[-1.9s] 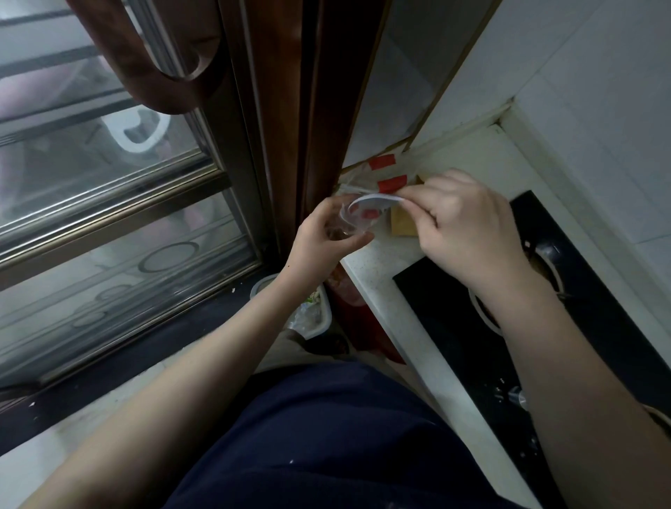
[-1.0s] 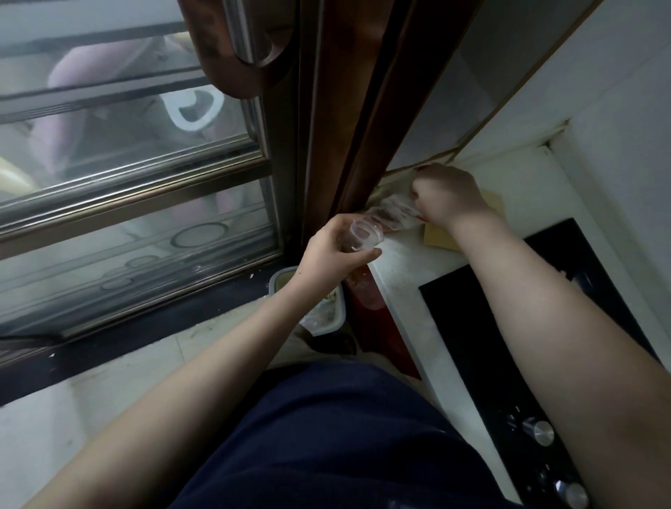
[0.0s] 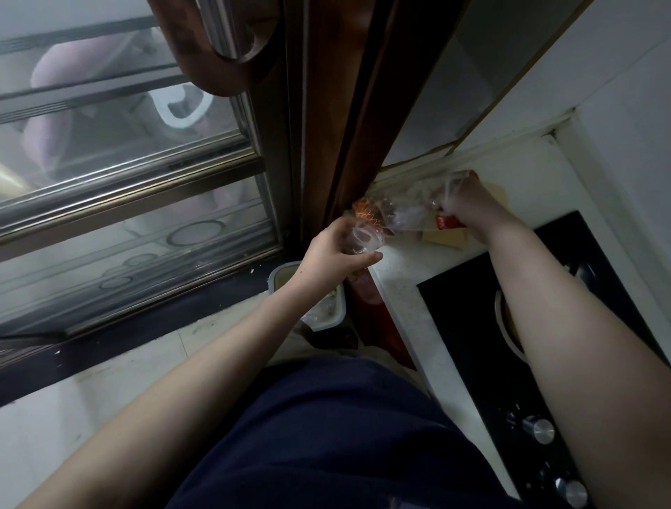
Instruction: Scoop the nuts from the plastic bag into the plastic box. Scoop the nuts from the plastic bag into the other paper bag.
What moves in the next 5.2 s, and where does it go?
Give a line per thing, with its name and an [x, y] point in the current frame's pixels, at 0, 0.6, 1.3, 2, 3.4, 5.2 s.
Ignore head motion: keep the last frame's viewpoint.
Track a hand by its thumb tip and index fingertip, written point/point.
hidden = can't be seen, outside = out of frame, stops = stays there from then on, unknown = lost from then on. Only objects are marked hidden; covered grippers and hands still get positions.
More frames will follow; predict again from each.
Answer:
white soup spoon with red pattern: [415, 213] [424, 206] [473, 192] [461, 233] [540, 271] [546, 272]
small clear plastic box: [363, 238] [386, 238] [402, 231] [423, 227] [421, 255] hidden
clear plastic nut bag with red print: [409, 205] [422, 210] [416, 200] stops
left hand: [381, 253]/[364, 223] [403, 255]/[391, 229] [422, 250]/[409, 220] [435, 250]/[430, 214] [436, 240]/[412, 244] unknown
right hand: [439, 187]/[437, 189] [455, 191]/[455, 193] [508, 197]/[515, 205] [500, 236]/[484, 252] [567, 296]/[545, 303] [568, 288]/[544, 300]

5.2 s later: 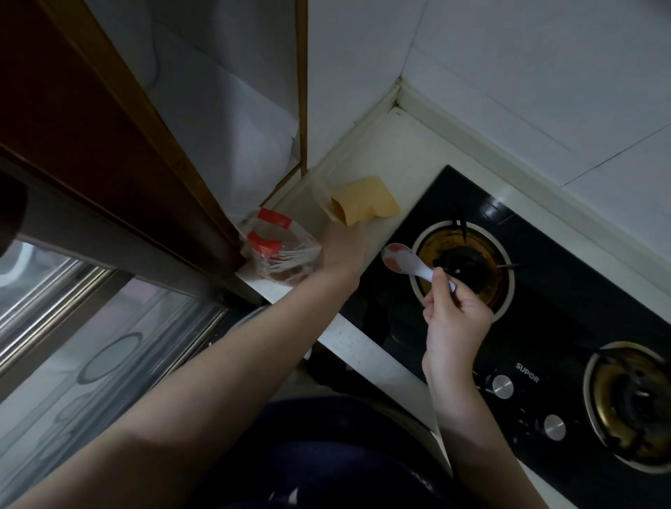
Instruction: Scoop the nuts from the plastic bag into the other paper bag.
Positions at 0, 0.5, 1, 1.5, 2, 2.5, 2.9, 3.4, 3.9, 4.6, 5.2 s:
white soup spoon with red pattern: [413, 265] [446, 279] [402, 314] [346, 324] [299, 359] [290, 358] [277, 357] [277, 353] [278, 350] [306, 351] [318, 271]
brown paper bag: hidden [409, 239] [354, 288] [276, 314] [218, 358] [215, 356] [218, 354] [228, 357] [244, 364] [252, 352] [231, 348]
right hand: [438, 272]/[422, 294] [481, 239]/[456, 253] [401, 244]/[387, 252] [294, 335]/[296, 296] [254, 356]/[278, 399] [261, 357]/[297, 378] [257, 357]/[284, 378] [260, 359]/[270, 380] [270, 346]/[288, 369] [269, 336]/[287, 354] [323, 218]/[313, 244]

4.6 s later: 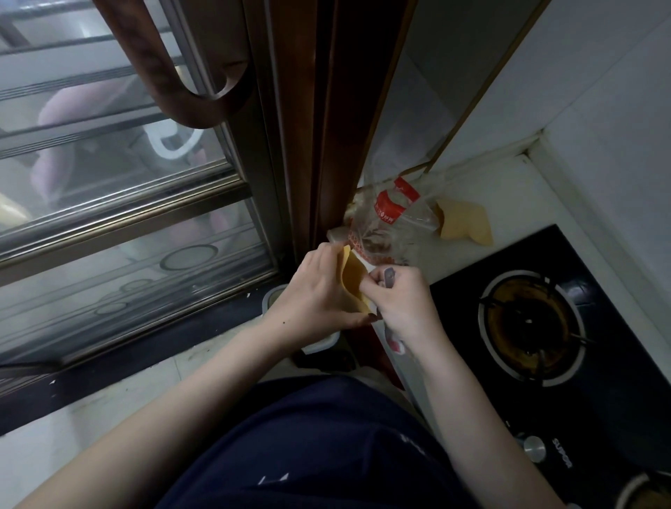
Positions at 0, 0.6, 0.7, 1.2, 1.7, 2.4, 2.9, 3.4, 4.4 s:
white soup spoon with red pattern: [391, 304] [442, 237] [451, 212] [404, 205] [397, 218] [390, 233] [411, 232] [435, 208] [428, 202]
clear plastic nut bag with red print: [387, 224] [387, 224] [387, 224] [380, 225] [381, 225] [387, 233] [403, 232] [400, 220] [394, 217]
brown paper bag: [354, 279] [339, 269] [337, 266] [330, 267] [328, 272] [327, 282] [341, 280] [344, 278] [353, 263]
left hand: [375, 316]/[353, 247] [365, 286]/[340, 239] [364, 283]/[338, 237] [359, 282]/[330, 234] [355, 285]/[324, 237] [352, 297]/[325, 255] [366, 296]/[341, 252] [370, 291]/[346, 251] [378, 278]/[351, 236]
right hand: [363, 279]/[375, 299] [468, 195]/[453, 211] [476, 175]/[459, 188] [401, 187]/[396, 190] [404, 199]/[404, 207] [410, 226]/[413, 224] [446, 208]/[444, 217] [458, 198]/[461, 205] [464, 196]/[465, 200]

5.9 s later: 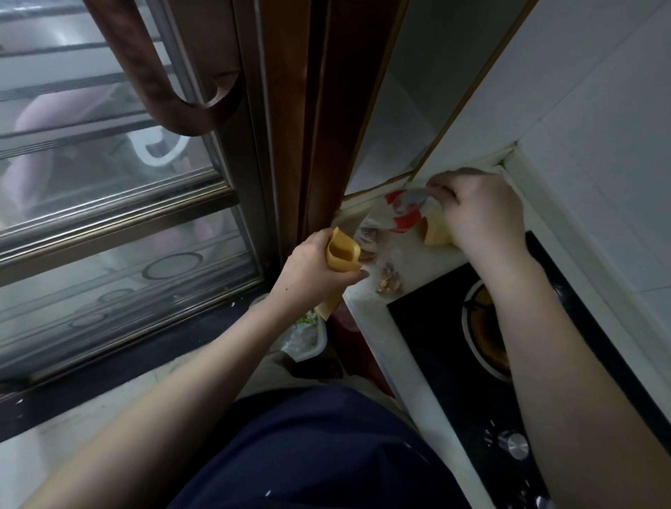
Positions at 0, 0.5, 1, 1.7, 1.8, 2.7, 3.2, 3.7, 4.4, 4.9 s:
white soup spoon with red pattern: [409, 199] [374, 224] [376, 238] [378, 240] [380, 237] [406, 201] [404, 210] [368, 227] [362, 225] [363, 233]
clear plastic nut bag with red print: [385, 224] [370, 232] [371, 237] [375, 236] [377, 234] [367, 220] [369, 218] [369, 218] [358, 228] [348, 235]
brown paper bag: [342, 258] [329, 266] [332, 270] [346, 282] [349, 283] [350, 261] [350, 250] [348, 251] [326, 255] [327, 266]
left hand: [367, 271]/[338, 228] [354, 277]/[322, 236] [355, 282]/[325, 245] [367, 296]/[343, 255] [369, 296]/[348, 256] [380, 271]/[351, 233] [377, 262]/[349, 219] [378, 266]/[354, 220] [351, 268]/[322, 230] [347, 277]/[316, 240]
right hand: [431, 179]/[426, 181] [386, 207]/[373, 207] [396, 223]/[394, 231] [396, 219]/[401, 232] [397, 218]/[401, 229] [444, 192]/[430, 198] [448, 211]/[432, 214] [405, 217]/[401, 213] [377, 203]/[376, 204] [367, 219]/[368, 228]

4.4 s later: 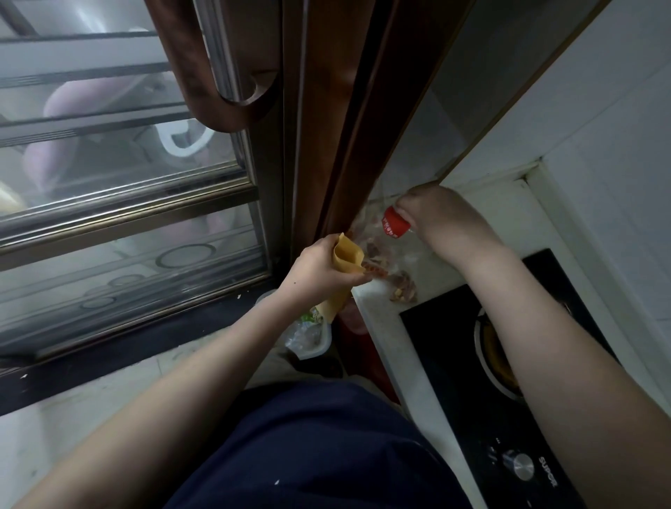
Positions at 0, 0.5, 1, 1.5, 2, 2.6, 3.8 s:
white soup spoon with red pattern: [386, 233] [384, 240] [383, 246] [399, 245] [414, 236] [437, 218] [402, 226]
clear plastic nut bag with red print: [384, 236] [372, 242] [383, 245] [394, 241] [407, 233] [404, 216] [404, 216]
brown paper bag: [347, 260] [345, 270] [354, 289] [369, 289] [377, 282] [376, 258] [377, 240]
left hand: [372, 275]/[344, 234] [366, 284]/[336, 243] [372, 304]/[351, 265] [388, 301]/[367, 258] [399, 297]/[375, 249] [403, 273]/[371, 225] [394, 265]/[375, 207]
right hand: [404, 212]/[402, 213] [390, 226]/[391, 236] [404, 235]/[411, 230] [423, 239]/[424, 243] [443, 220]/[443, 222] [473, 220]/[462, 224] [437, 229]/[433, 223]

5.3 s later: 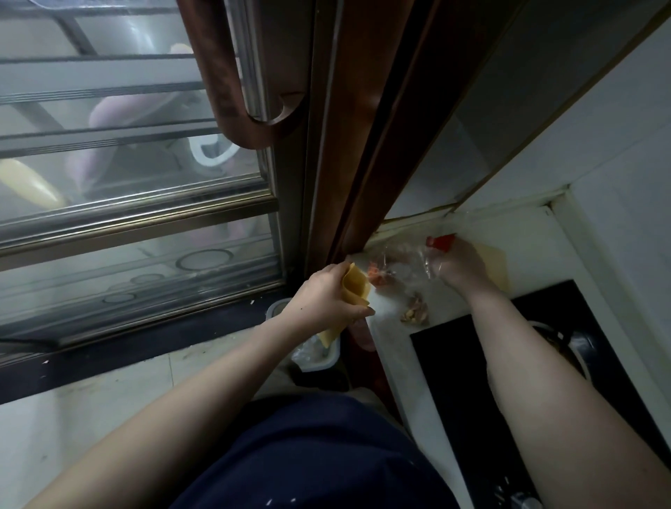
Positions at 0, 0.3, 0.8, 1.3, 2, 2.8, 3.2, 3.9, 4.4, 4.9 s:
white soup spoon with red pattern: [409, 263] [411, 266] [434, 265] [468, 233] [468, 241] [438, 244] [435, 226] [404, 264] [407, 269] [420, 262]
clear plastic nut bag with red print: [407, 262] [412, 265] [429, 260] [410, 251] [414, 233] [415, 237] [412, 238] [402, 258] [409, 260] [417, 259]
brown paper bag: [354, 291] [372, 306] [384, 299] [386, 292] [391, 268] [389, 274] [385, 278] [372, 293] [375, 297] [383, 285]
left hand: [374, 310]/[352, 257] [386, 327]/[382, 267] [401, 318]/[385, 264] [409, 311]/[384, 256] [416, 289]/[389, 236] [411, 297]/[390, 243] [408, 300]/[383, 247] [388, 313]/[377, 261] [388, 318]/[385, 264] [398, 302]/[385, 259]
right hand: [427, 256]/[429, 263] [435, 268]/[435, 264] [459, 265]/[456, 256] [508, 233]/[504, 238] [505, 252]/[501, 253] [481, 239]/[472, 236] [456, 215]/[448, 211] [433, 253]/[430, 260] [418, 249]/[431, 250] [434, 248]/[444, 262]

